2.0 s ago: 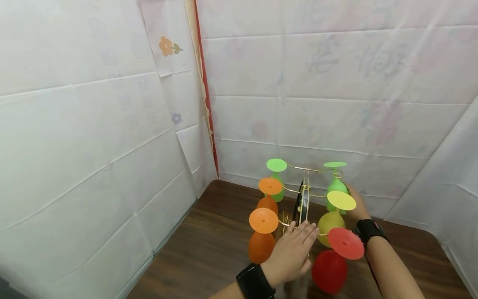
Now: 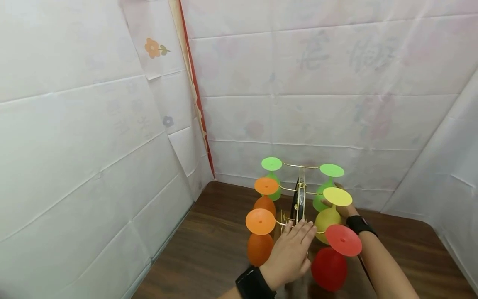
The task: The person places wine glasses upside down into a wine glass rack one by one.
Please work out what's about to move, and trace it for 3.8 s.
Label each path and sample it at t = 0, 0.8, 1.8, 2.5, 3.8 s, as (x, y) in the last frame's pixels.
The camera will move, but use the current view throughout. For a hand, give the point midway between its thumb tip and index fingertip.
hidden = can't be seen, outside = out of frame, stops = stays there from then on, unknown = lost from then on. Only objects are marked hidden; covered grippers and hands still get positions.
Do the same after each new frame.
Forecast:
right hand: (324, 192) (333, 195) (358, 213) (385, 244) unknown

